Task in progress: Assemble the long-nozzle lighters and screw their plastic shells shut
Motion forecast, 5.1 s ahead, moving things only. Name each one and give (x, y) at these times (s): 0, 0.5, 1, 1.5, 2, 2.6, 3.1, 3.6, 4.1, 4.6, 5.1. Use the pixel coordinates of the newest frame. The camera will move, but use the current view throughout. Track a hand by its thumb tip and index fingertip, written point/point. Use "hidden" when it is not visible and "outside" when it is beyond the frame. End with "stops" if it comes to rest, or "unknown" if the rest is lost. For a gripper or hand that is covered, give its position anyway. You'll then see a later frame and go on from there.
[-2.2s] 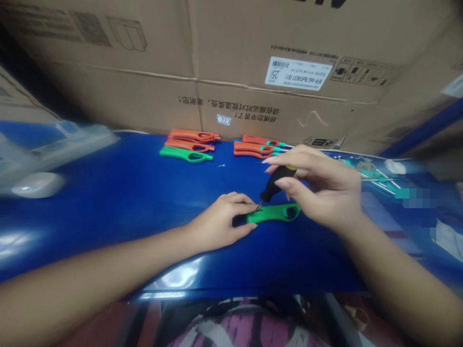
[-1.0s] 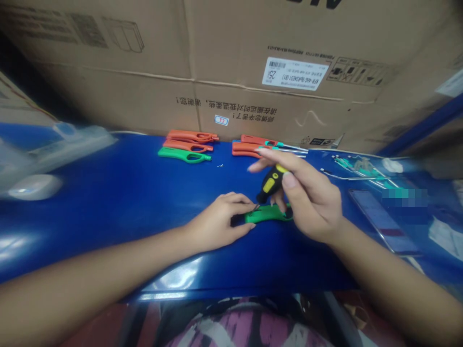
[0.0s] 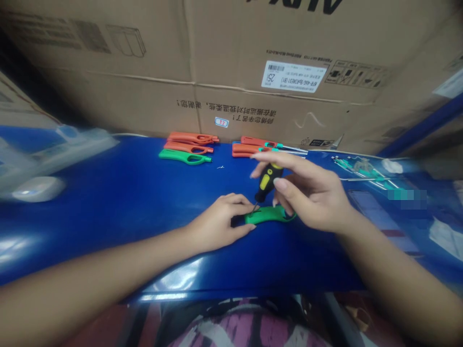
black and yellow screwdriver: hidden hidden hidden hidden hidden hidden hidden (352, 161) (333, 173) (347, 176) (358, 180)
green long-nozzle lighter: (276, 214) (275, 213) (276, 213) (276, 214) (276, 214) (280, 210) (269, 217) (275, 211) (268, 205) (270, 150) (268, 138)
left hand: (256, 227)/(265, 213) (255, 227)/(262, 215) (255, 226)/(263, 215) (256, 226)/(264, 214) (256, 226)/(260, 216) (256, 226)/(259, 219) (257, 227)/(262, 217) (245, 223)/(257, 208) (244, 211)/(246, 200) (244, 153)/(243, 145) (250, 141)/(251, 137)
right hand: (275, 183)/(254, 163) (270, 193)/(259, 183) (274, 196)/(264, 180) (276, 192)/(252, 175) (271, 199)/(253, 187) (259, 212)/(252, 200) (263, 202)/(265, 189) (318, 165)/(337, 154) (327, 187)/(322, 182) (337, 193)/(328, 188) (300, 184)/(298, 177)

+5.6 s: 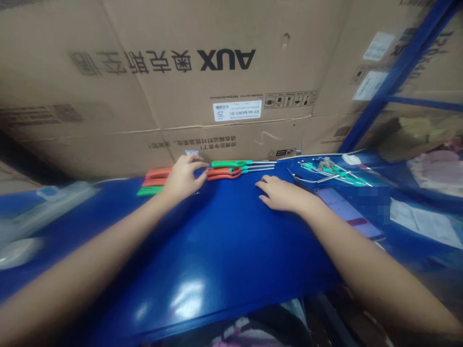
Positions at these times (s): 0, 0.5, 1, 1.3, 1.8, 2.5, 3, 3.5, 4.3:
green plastic shell half: (150, 191) (161, 192) (159, 191) (158, 195) (159, 212) (218, 224) (218, 225) (223, 201) (223, 213)
green plastic shell half: (150, 194) (160, 195) (158, 195) (157, 198) (158, 216) (215, 230) (214, 231) (217, 222) (221, 225)
left hand: (208, 170)/(210, 168) (160, 198)/(160, 191) (156, 200)/(159, 192) (154, 201)/(158, 195) (149, 220)/(155, 211) (214, 236)/(221, 219) (215, 235)/(219, 224) (215, 232)/(217, 202) (213, 225)/(215, 219)
right hand: (261, 196)/(258, 190) (258, 198)/(253, 188) (256, 200)/(251, 187) (241, 202)/(232, 191) (235, 203)/(232, 189) (235, 234)/(233, 220) (236, 233)/(235, 224) (240, 203)/(240, 207) (236, 213)/(247, 218)

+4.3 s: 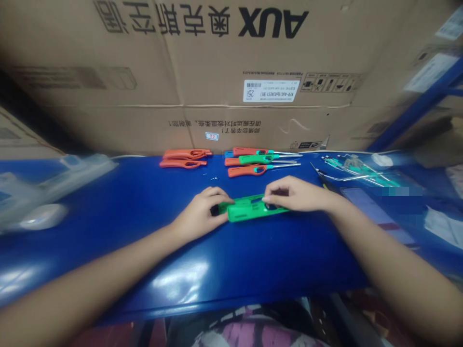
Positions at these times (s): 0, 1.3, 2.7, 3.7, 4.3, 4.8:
metal nozzle tube with wires: hidden (354, 179) (278, 204) (280, 197) (276, 198) (279, 214)
left hand: (233, 212)/(235, 205) (239, 223)/(248, 213) (242, 220)/(246, 206) (240, 226)/(244, 212) (240, 227)/(239, 215) (242, 230)/(244, 205)
right hand: (262, 202)/(269, 208) (356, 178)/(349, 179) (280, 209)/(278, 207) (282, 201)/(278, 199) (275, 201)/(273, 200) (281, 219)/(278, 218)

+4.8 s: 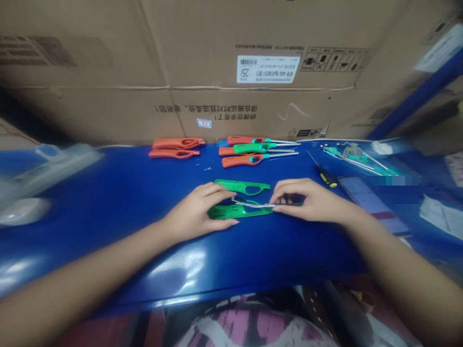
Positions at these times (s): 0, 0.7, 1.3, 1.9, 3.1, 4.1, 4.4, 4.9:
metal nozzle tube with wires: (273, 205) (273, 209) (272, 209) (272, 209) (257, 210) (255, 212) (260, 210) (261, 211)
left hand: (236, 222)/(238, 196) (236, 221)/(243, 196) (236, 220)/(240, 197) (236, 219)/(240, 197) (235, 216)/(241, 201) (234, 211)/(240, 203) (233, 210)/(239, 206) (234, 217)/(240, 210)
right hand: (276, 210)/(273, 209) (277, 210)/(274, 213) (276, 210)/(278, 216) (278, 208)/(278, 215) (254, 212)/(256, 210) (254, 207)/(254, 211) (255, 202)/(256, 205) (256, 202)/(252, 203)

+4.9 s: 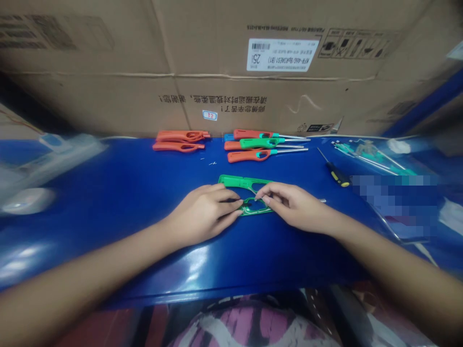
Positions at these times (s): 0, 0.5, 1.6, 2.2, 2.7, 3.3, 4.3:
green plastic shell half: (247, 208) (246, 209) (248, 208) (250, 209) (247, 209) (254, 207) (255, 204)
metal nozzle tube with wires: (268, 209) (263, 210) (263, 210) (266, 212) (264, 211) (296, 206) (296, 205)
left hand: (240, 215)/(246, 207) (237, 218)/(245, 210) (235, 216)/(250, 214) (236, 218)/(251, 209) (237, 218)/(247, 210) (236, 219)/(252, 208) (233, 217)/(261, 213)
right hand: (263, 200)/(258, 201) (262, 205)/(258, 206) (266, 207)/(263, 208) (267, 207)/(262, 209) (264, 206)/(257, 206) (318, 165)/(320, 169) (354, 139)/(354, 140)

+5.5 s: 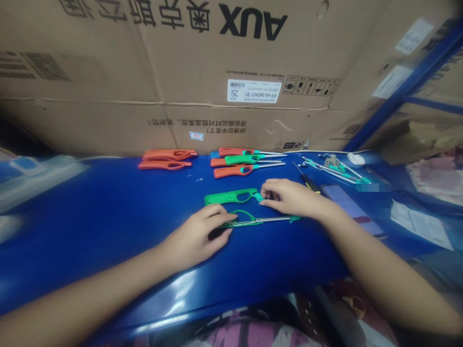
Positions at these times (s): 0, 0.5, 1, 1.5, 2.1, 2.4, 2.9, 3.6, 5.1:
green plastic shell half: (237, 220) (235, 220) (233, 224) (232, 225) (232, 225) (226, 226) (226, 226) (226, 227) (231, 224)
metal nozzle tube with wires: (271, 220) (258, 222) (251, 227) hidden hidden hidden hidden hidden hidden
small teal plastic trigger: (258, 197) (246, 215) (240, 220) (237, 222) (236, 222) (237, 220) (236, 221) (236, 223) (239, 226)
left hand: (229, 229)/(242, 219) (230, 229)/(237, 228) (228, 235)/(234, 233) (229, 236)/(236, 234) (230, 233)/(234, 234) (228, 232)/(231, 223) (230, 232)/(233, 221) (230, 232)/(234, 222) (229, 234)/(239, 225)
right hand: (262, 202)/(265, 201) (255, 216)/(256, 216) (248, 221)/(250, 225) (245, 224)/(247, 229) (244, 225)/(248, 230) (245, 224)/(248, 229) (245, 224)/(248, 230) (249, 229)/(250, 233) (246, 227)/(247, 225)

